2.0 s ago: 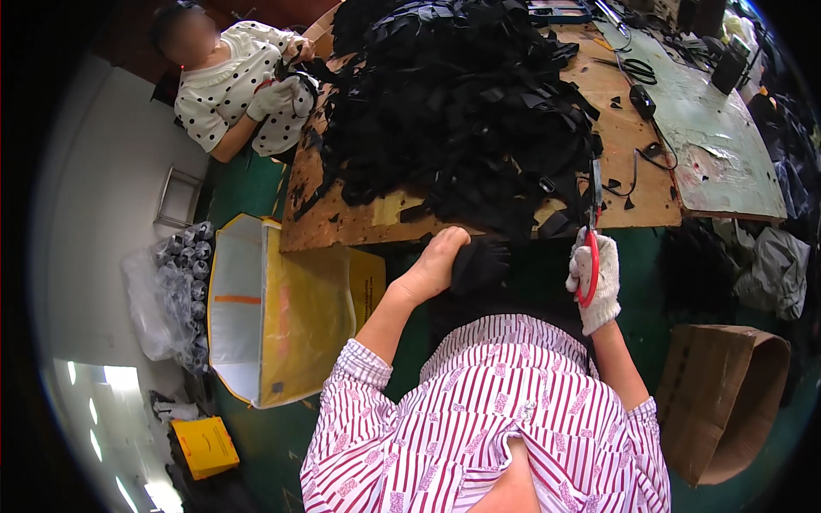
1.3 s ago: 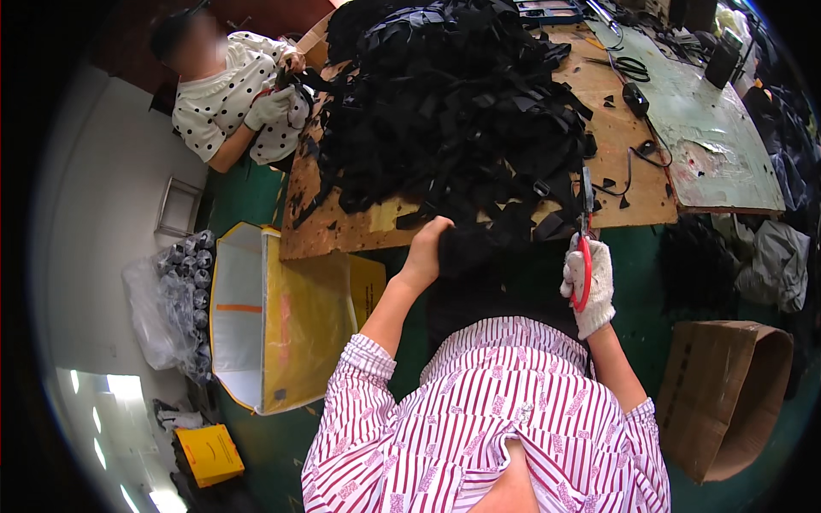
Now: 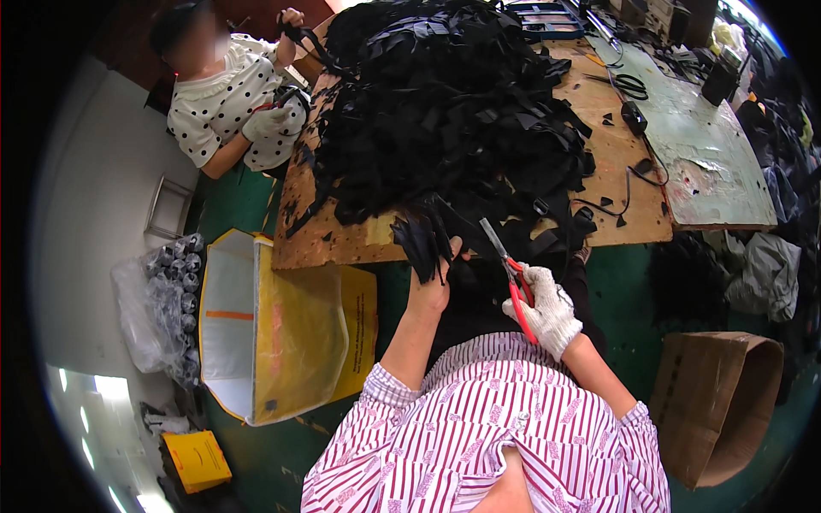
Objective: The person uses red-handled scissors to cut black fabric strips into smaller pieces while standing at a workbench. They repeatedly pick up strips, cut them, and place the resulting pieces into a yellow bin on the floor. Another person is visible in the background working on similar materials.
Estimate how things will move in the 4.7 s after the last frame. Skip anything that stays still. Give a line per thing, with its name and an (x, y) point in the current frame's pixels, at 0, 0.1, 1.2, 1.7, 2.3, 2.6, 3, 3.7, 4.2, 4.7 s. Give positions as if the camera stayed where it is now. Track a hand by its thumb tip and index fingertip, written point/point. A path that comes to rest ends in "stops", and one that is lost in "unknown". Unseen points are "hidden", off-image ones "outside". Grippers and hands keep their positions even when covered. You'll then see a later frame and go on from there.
red-handled scissors: (511, 268) (511, 264) (511, 261) (511, 256) (508, 256) (524, 241) (521, 223) (534, 213) (525, 210) (610, 231)
thick bundle of black straps: (430, 244) (435, 246) (443, 251) (445, 256) (443, 255) (445, 258) (445, 260) (464, 261) (492, 276) (392, 199)
left hand: (457, 242)/(456, 241) (458, 249)/(461, 243) (457, 255)/(456, 240) (460, 260)/(456, 240) (460, 263)/(452, 241) (462, 263)/(458, 246) (465, 267)/(470, 247) (477, 257)/(484, 235) (490, 275)/(500, 248) (379, 162)/(392, 157)
right hand: (506, 307)/(528, 273) (505, 302)/(528, 270) (502, 298)/(524, 271) (502, 295)/(523, 268) (501, 293)/(519, 270) (508, 282)/(523, 261) (503, 265)/(519, 240) (513, 256)/(529, 230) (513, 249)/(528, 223) (582, 254)/(598, 238)

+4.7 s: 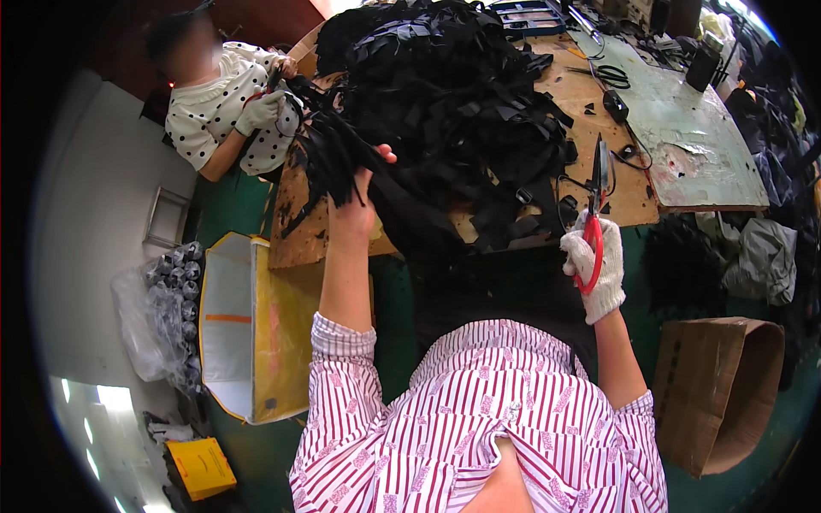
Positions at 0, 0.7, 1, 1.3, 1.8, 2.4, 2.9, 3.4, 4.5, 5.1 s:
red-handled scissors: (594, 214) (619, 224) (689, 239) (735, 282) (728, 274) (729, 279) (721, 283) (714, 290) (697, 250) (681, 278)
thick bundle of black straps: (378, 190) (299, 104) (366, 57) hidden (669, 42) (681, 127) (651, 131) (645, 121) (690, 119) (690, 119)
left hand: (365, 155)/(378, 150) (247, 28)/(255, 18) (245, 0)/outside outside outside (713, 92)/(710, 92) (670, 102)/(656, 93) (664, 100)/(649, 75) (509, 32)/(512, 28) (490, 187)/(494, 182)
right hand: (566, 237)/(583, 222) (593, 243)/(608, 232) (664, 245)/(673, 241) (716, 270)/(718, 274) (715, 260)/(712, 269) (713, 267)/(722, 275) (711, 267)/(715, 280) (705, 277)/(705, 287) (673, 249)/(689, 246) (651, 288)/(669, 280)

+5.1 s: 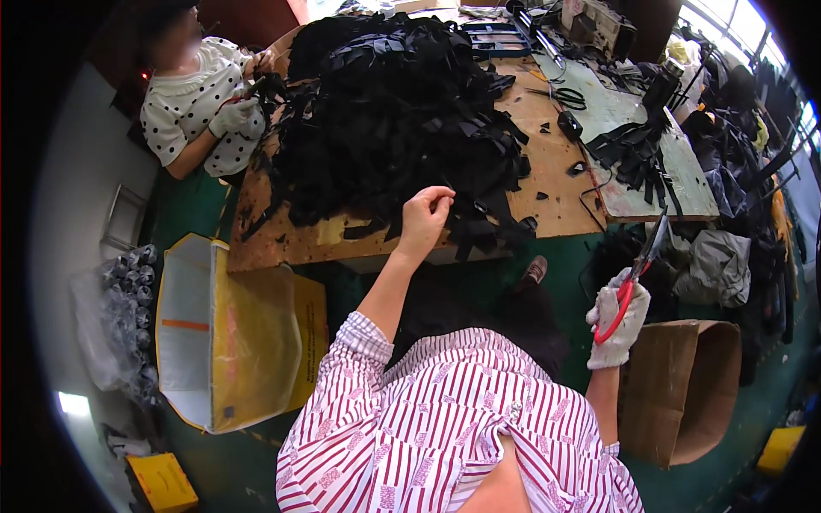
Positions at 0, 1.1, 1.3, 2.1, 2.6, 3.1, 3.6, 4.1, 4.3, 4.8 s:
red-handled scissors: (632, 278) (593, 276) (588, 275) (569, 274) (556, 271) (531, 269) (531, 265) (528, 265) (529, 265) (529, 259)
small bunch of black straps: hidden hidden (460, 170) (409, 113) (475, 153) (499, 199) (513, 219) (513, 223) stops
left hand: (447, 198)/(452, 194) (456, 186)/(468, 174) (456, 181)/(464, 169) (423, 105)/(415, 79) (472, 165)/(483, 174) (484, 204)/(491, 215) (503, 225)/(500, 242) (504, 227)/(502, 241) stops
right hand: (604, 289)/(621, 281) (569, 290)/(590, 280) (565, 289)/(586, 279) (546, 293)/(567, 279) (534, 299)/(556, 278) (513, 306)/(537, 275) (514, 301)/(538, 270) (510, 302)/(533, 269) (509, 298)/(532, 269) (512, 289)/(529, 269)

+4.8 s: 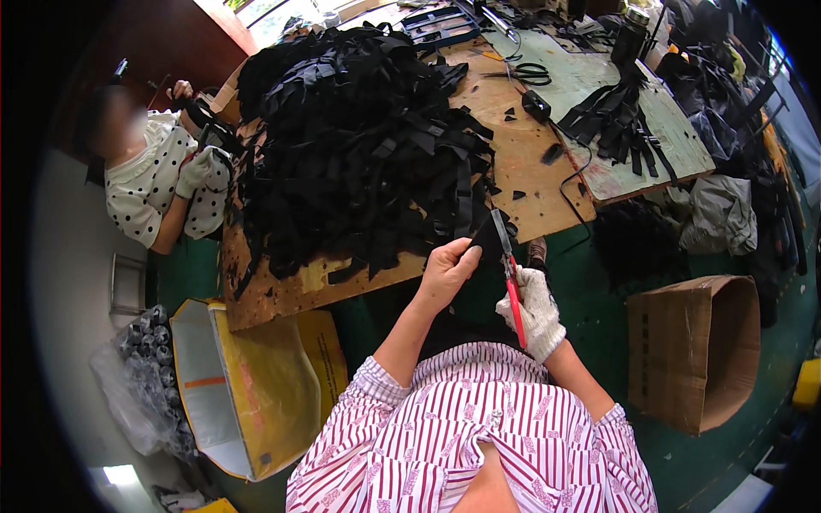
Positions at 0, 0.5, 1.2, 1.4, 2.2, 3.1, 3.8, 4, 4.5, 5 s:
red-handled scissors: (511, 268) (516, 262) (564, 261) (559, 263) (559, 274) (560, 272) (507, 287) (508, 285) (509, 289) (506, 292)
small bunch of black straps: (488, 239) (490, 246) (165, 200) (265, 144) (468, 229) (201, 272) (452, 245) (464, 256) (469, 261) (468, 267)
left hand: (478, 249)/(480, 262) (476, 256)/(473, 267) (130, 135)/(147, 108) (248, 128)/(261, 122) (462, 210)/(471, 208) (158, 261)/(174, 233) (457, 253)/(453, 249) (469, 265)/(466, 259) (480, 272)/(475, 270) (480, 282)/(474, 279)
right hand: (496, 305)/(513, 277) (506, 293)/(516, 272) (551, 280)/(556, 270) (546, 283)/(553, 272) (545, 292)/(554, 280) (542, 291)/(550, 278) (499, 327)/(517, 292) (498, 326)/(517, 289) (498, 331)/(517, 298) (496, 330)/(512, 303)

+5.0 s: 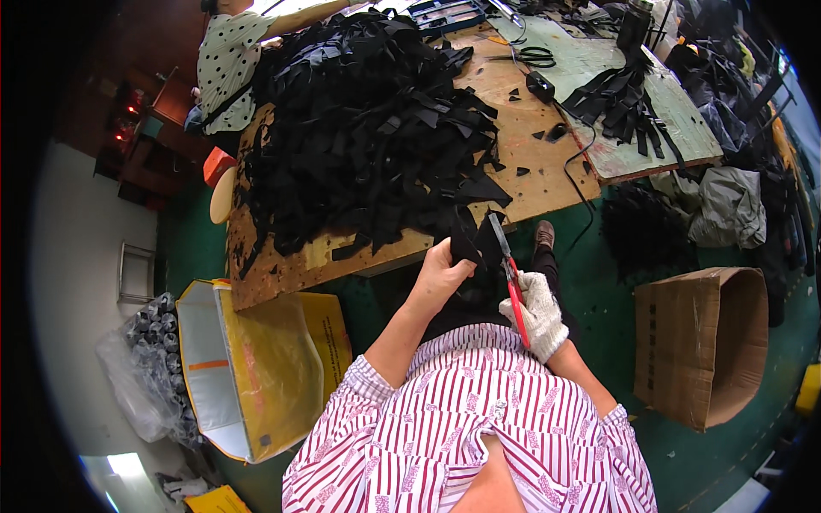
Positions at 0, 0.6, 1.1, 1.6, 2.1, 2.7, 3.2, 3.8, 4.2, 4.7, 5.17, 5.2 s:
red-handled scissors: (509, 269) (549, 254) (545, 258) (550, 258) (523, 252) (517, 251) (515, 254) (536, 236) (542, 253) (537, 256) stops
small bunch of black straps: (470, 241) (374, 237) (475, 204) (470, 177) (425, 197) (465, 218) (467, 224) (467, 235) (332, 197) (329, 219) (455, 228) (455, 228)
left hand: (481, 257)/(475, 254) (403, 247)/(392, 227) (467, 204)/(479, 185) (464, 172)/(467, 159) (443, 191)/(441, 184) (484, 221)/(483, 214) (488, 227)/(484, 225) (482, 250)/(479, 230) (345, 171)/(357, 169) (339, 196)/(340, 188) (436, 225)/(445, 212) (436, 225)/(445, 213)
right hand: (498, 308)/(516, 281) (537, 278)/(542, 265) (533, 279)/(544, 267) (539, 280)/(548, 267) (510, 292)/(527, 262) (504, 287)/(529, 251) (499, 289)/(521, 260) (520, 267)/(535, 250) (535, 267)/(538, 262) (526, 278)/(534, 264) stops

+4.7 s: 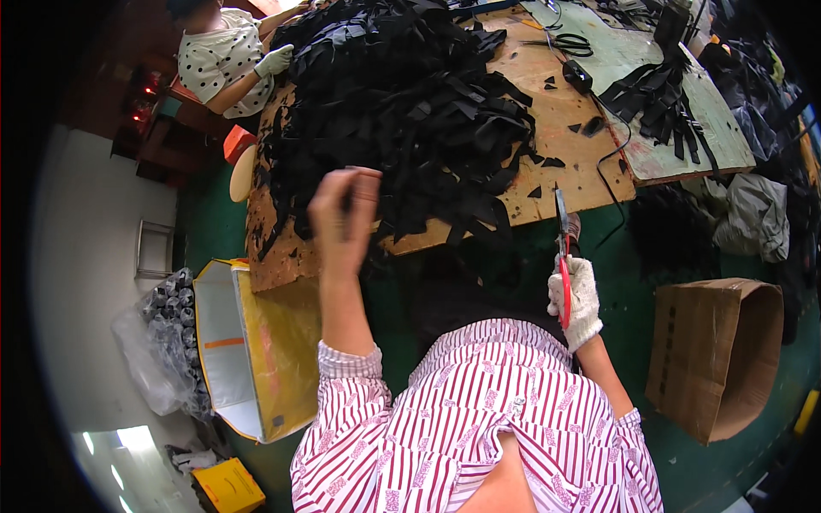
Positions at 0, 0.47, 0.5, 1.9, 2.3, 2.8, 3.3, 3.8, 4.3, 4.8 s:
red-handled scissors: (564, 254) (566, 258) (565, 258) (593, 212) (566, 226) (535, 258) (521, 275) (524, 269) stops
small bunch of black straps: (350, 212) (481, 220) (481, 220) (451, 241) (495, 234) (450, 228) (465, 240) (475, 247) stops
left hand: (361, 187)/(362, 179) (461, 216)/(471, 202) (462, 215)/(472, 203) (473, 240)/(472, 237) (514, 243)/(514, 240) (462, 226)/(465, 220) (481, 232)/(479, 229) (492, 239)/(488, 244) stops
right hand: (552, 277)/(561, 262) (553, 282)/(563, 267) (552, 282)/(562, 267) (559, 234)/(581, 219) (534, 248)/(553, 231) (525, 300)/(544, 266) (516, 313)/(539, 272) (515, 307)/(537, 272) (512, 305)/(533, 274) (511, 304)/(526, 281)

